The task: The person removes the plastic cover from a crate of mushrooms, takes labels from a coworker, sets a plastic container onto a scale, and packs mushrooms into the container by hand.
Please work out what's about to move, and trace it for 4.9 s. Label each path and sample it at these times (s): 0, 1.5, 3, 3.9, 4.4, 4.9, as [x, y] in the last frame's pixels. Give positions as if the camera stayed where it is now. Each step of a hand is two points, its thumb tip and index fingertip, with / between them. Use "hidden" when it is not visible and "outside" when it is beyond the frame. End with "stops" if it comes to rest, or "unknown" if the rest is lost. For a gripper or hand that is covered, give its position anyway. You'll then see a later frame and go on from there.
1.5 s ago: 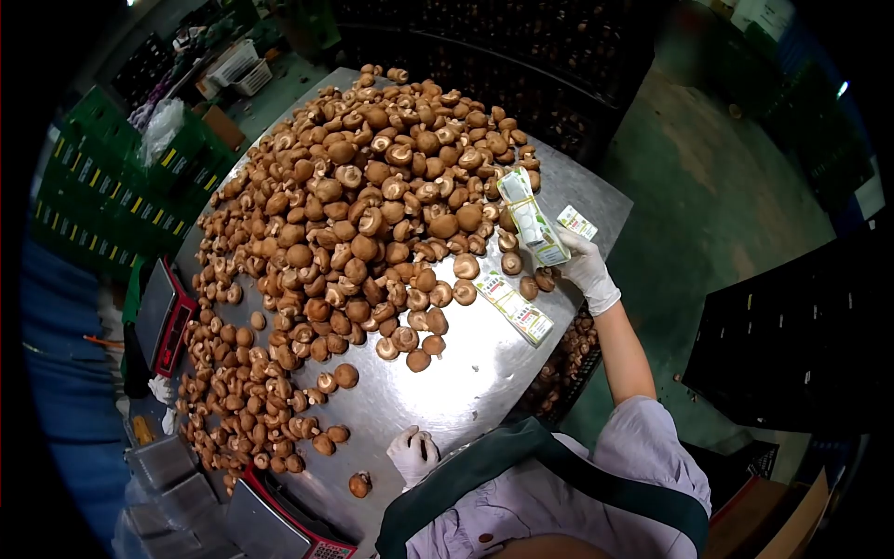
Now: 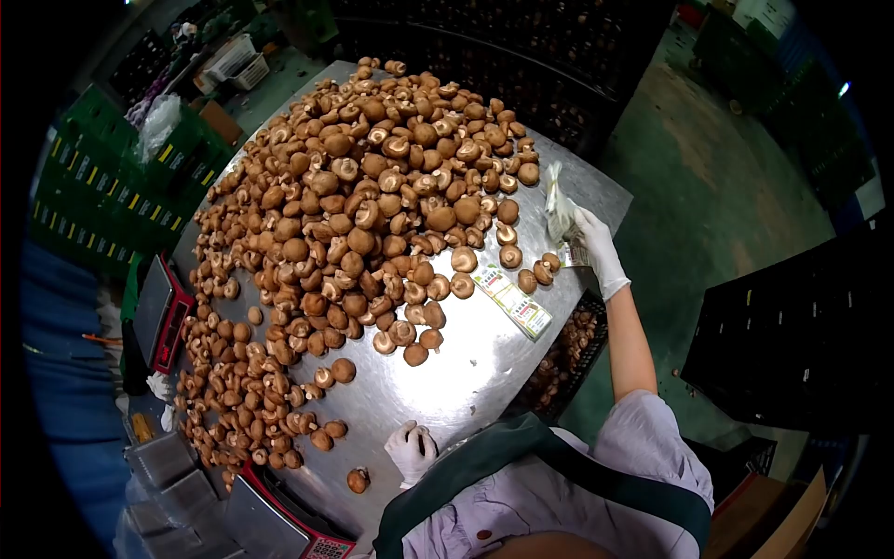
bundle of green and white labels: [511, 299] [571, 216] [560, 220] stops
clear plastic clamshell container: hidden hidden hidden outside hidden [240, 547]
left hand: [424, 434]/[420, 433] [423, 433]/[420, 431] [361, 508]/[359, 497] outside unknown
right hand: [570, 211]/[571, 205] [585, 221]/[590, 214] [439, 399]/[436, 400] [435, 384]/[440, 380] [361, 456]/[357, 456] [341, 538]/[342, 526]

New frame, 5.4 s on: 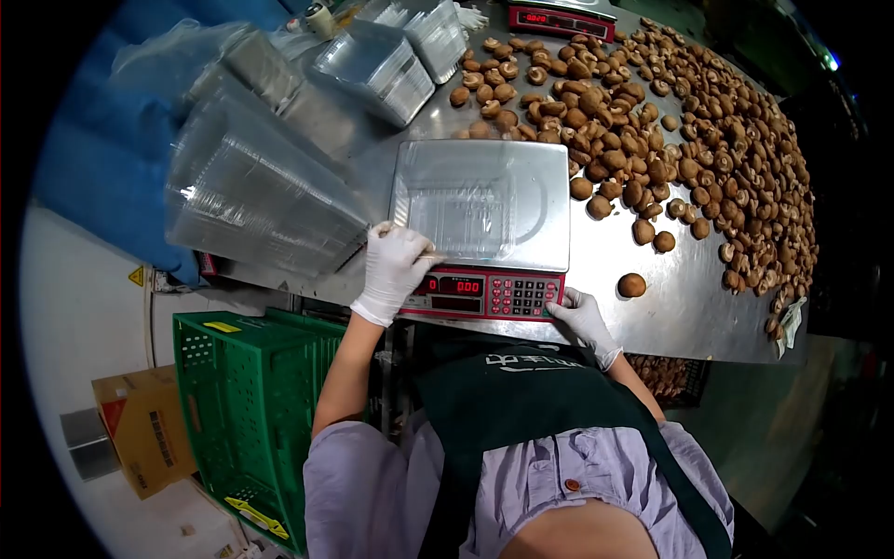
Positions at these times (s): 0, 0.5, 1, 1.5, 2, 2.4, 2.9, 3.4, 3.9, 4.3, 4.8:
handful of brown mushrooms: hidden hidden hidden hidden hidden hidden hidden [642, 175] [649, 226] [648, 238] [641, 237]
left hand: [442, 259]/[428, 251] [422, 269]/[404, 246] [397, 259]/[379, 240] [403, 253]/[391, 237] [382, 217]/[375, 201] [441, 234]/[438, 217] [623, 291]/[621, 272] [633, 180]/[610, 139] [650, 265]/[645, 228] [644, 272]/[630, 234] [630, 252]/[609, 211]
right hand: [546, 305]/[546, 299] [547, 305]/[545, 296] [546, 305]/[546, 297] [546, 307]/[548, 296] [557, 315]/[558, 306] [603, 314]/[606, 310] [640, 259]/[653, 245] [661, 157]/[670, 139] [666, 237]/[673, 218] [665, 259]/[676, 234] [655, 219]/[658, 200]

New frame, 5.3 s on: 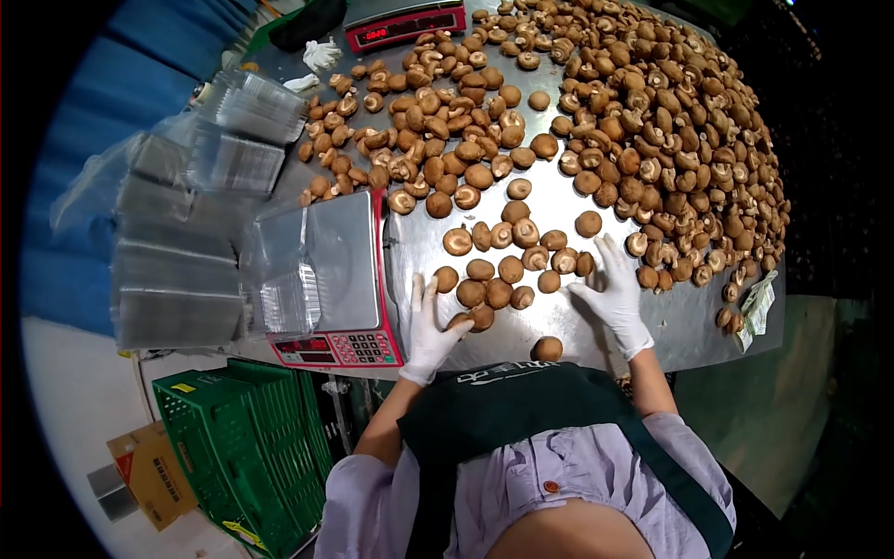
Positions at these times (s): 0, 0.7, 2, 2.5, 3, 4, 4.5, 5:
clear plastic clamshell container: [289, 299] [289, 299] [289, 299] [289, 299] [269, 294] [293, 281] [319, 284] [307, 286]
handful of brown mushrooms: [500, 279] [491, 285] [216, 357] [212, 325] [196, 322] [224, 325] [224, 325] [272, 305]
brown mushroom: hidden hidden [503, 368] [503, 368] [503, 368] [508, 332] [566, 255] [303, 288]
left hand: [472, 324]/[434, 279] [479, 326]/[456, 257] [298, 331]/[260, 282] [264, 305]/[255, 292] [225, 306]/[233, 304] [241, 293]/[236, 282] [270, 305]/[258, 283] [276, 308]/[264, 282]
right hand: [569, 289]/[597, 237] [505, 320]/[511, 255] [299, 335]/[276, 262] [268, 310]/[256, 266] [267, 297]/[259, 266] [505, 324]/[522, 301] [555, 265]/[576, 247] [295, 311]/[278, 267]

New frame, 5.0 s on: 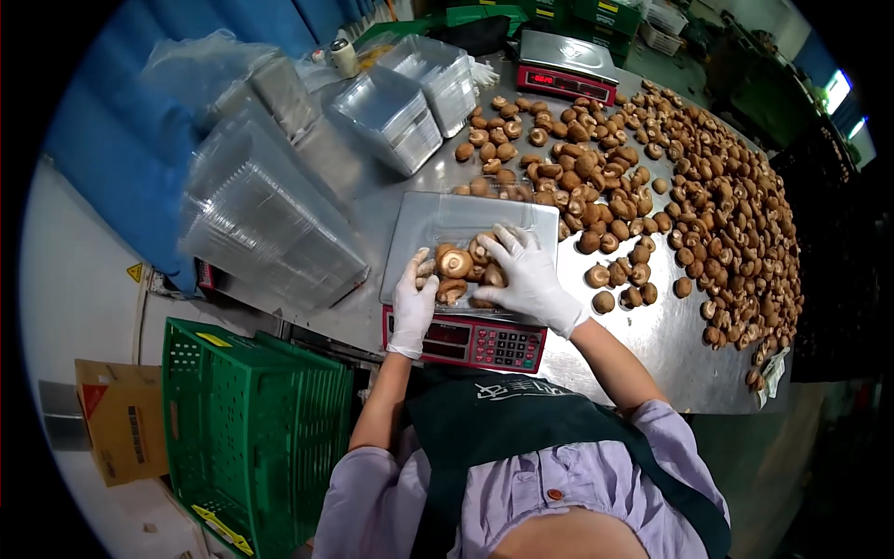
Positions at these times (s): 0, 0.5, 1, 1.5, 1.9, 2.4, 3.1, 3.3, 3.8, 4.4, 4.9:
clear plastic clamshell container: [475, 271] [484, 271] [485, 269] [484, 270] [486, 273] [482, 279] [498, 330] [488, 344] [255, 392] [237, 361] [225, 370]
handful of brown mushrooms: [468, 271] [483, 271] [483, 271] [483, 271] [485, 272] [483, 277] [497, 331] [488, 345] [254, 393] [237, 361] [225, 370]
left hand: [431, 282]/[422, 251] [380, 241]/[376, 227] [422, 199]/[421, 193] [426, 271]/[425, 241] [430, 298]/[428, 286] [433, 314]/[429, 296] [442, 313]/[431, 295] [420, 325]/[407, 294] [220, 420]/[229, 390] [216, 358]/[229, 358] [165, 254]/[154, 231]
right hand: [480, 288]/[483, 238] [583, 269]/[590, 243] [573, 267]/[577, 247] [567, 275]/[567, 261] [540, 304]/[537, 303] [538, 315]/[540, 316] [570, 304]/[570, 296] [550, 323]/[546, 304] [405, 394]/[398, 385] [401, 363]/[402, 360] [432, 370]/[433, 361]

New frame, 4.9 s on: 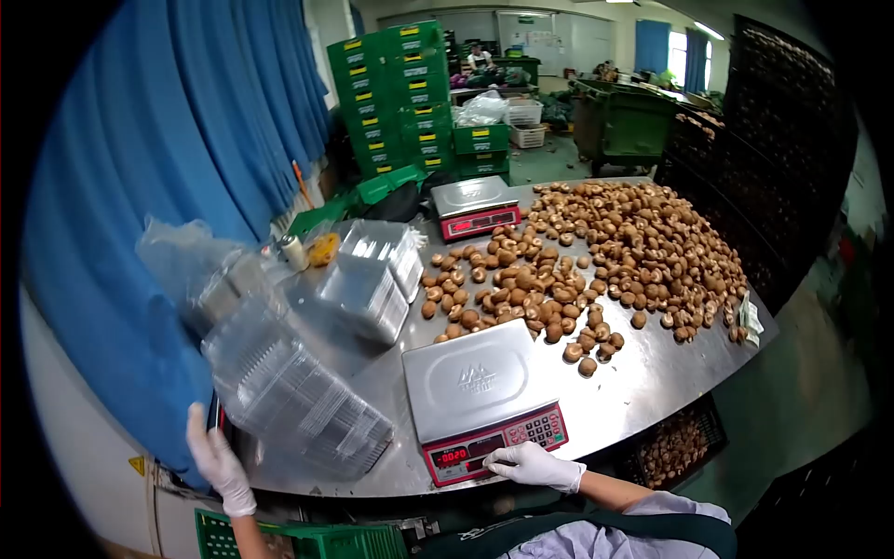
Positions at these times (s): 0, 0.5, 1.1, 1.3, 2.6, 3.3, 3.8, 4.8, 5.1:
clear plastic clamshell container: hidden [258, 347] [458, 385] [474, 390] stops
handful of brown mushrooms: [592, 344] [592, 344] [592, 344] [592, 344] [573, 313] [575, 321] [467, 388] [476, 382] [476, 382]
brown mushroom: hidden hidden hidden hidden hidden hidden [594, 332] [581, 345] [555, 334]
left hand: [211, 432]/[195, 409] [252, 390]/[244, 387] [471, 413]/[474, 405] [495, 423]/[491, 402] [588, 327]/[554, 305] [590, 340]/[556, 312] [490, 406]/[443, 382] [428, 383]/[417, 377] [433, 371]/[426, 363]
right hand: [492, 468]/[488, 463] [564, 451]/[558, 449] [611, 403]/[604, 403] [629, 386]/[626, 375] [585, 324]/[579, 290] [587, 329]/[579, 298] [487, 396]/[468, 364] [577, 355]/[577, 345] [555, 346]/[553, 328]

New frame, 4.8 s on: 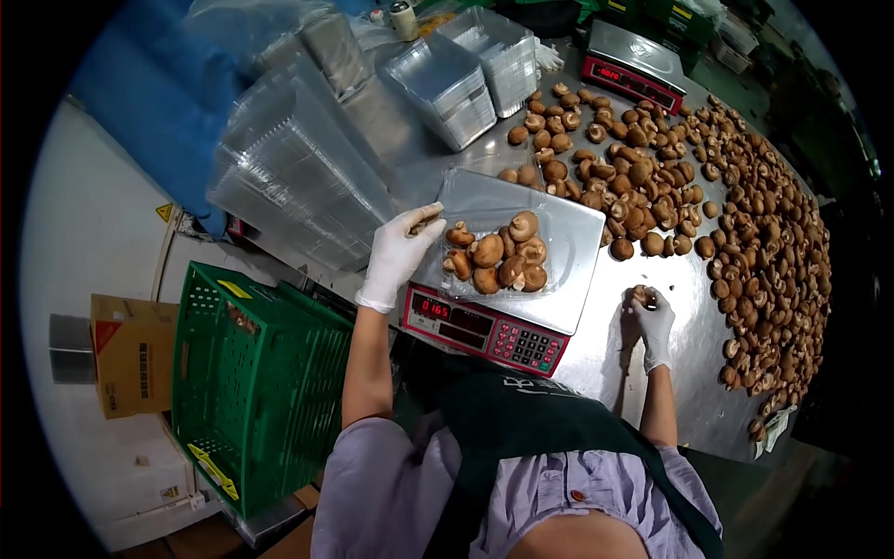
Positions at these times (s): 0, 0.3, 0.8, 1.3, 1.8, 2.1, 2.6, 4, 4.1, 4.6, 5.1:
brown mushroom: [643, 296] [624, 267] [600, 252] [569, 244] [515, 262] [511, 261] hidden hidden hidden hidden hidden
brown mushroom: [460, 236] [460, 236] [460, 236] [460, 236] [460, 236] [461, 238] [434, 225] [586, 269] [592, 269] [590, 268] [632, 310]
left hand: [440, 225]/[436, 209] [454, 213]/[456, 200] [487, 261]/[495, 233] [454, 288]/[457, 259] [433, 258]/[440, 239] [448, 263]/[464, 246] [423, 231]/[431, 206] [488, 236]/[491, 230] [489, 238]/[492, 231] [496, 237]/[499, 234] [485, 231]/[484, 230]
right hand: [633, 300]/[642, 288] [617, 276]/[631, 255] [593, 267]/[610, 237] [566, 270]/[578, 231] [520, 285]/[520, 243] [519, 285]/[519, 242] [501, 245]/[473, 223] [567, 286]/[585, 253] [571, 282]/[589, 249] [568, 273]/[591, 251] [608, 312]/[634, 290]

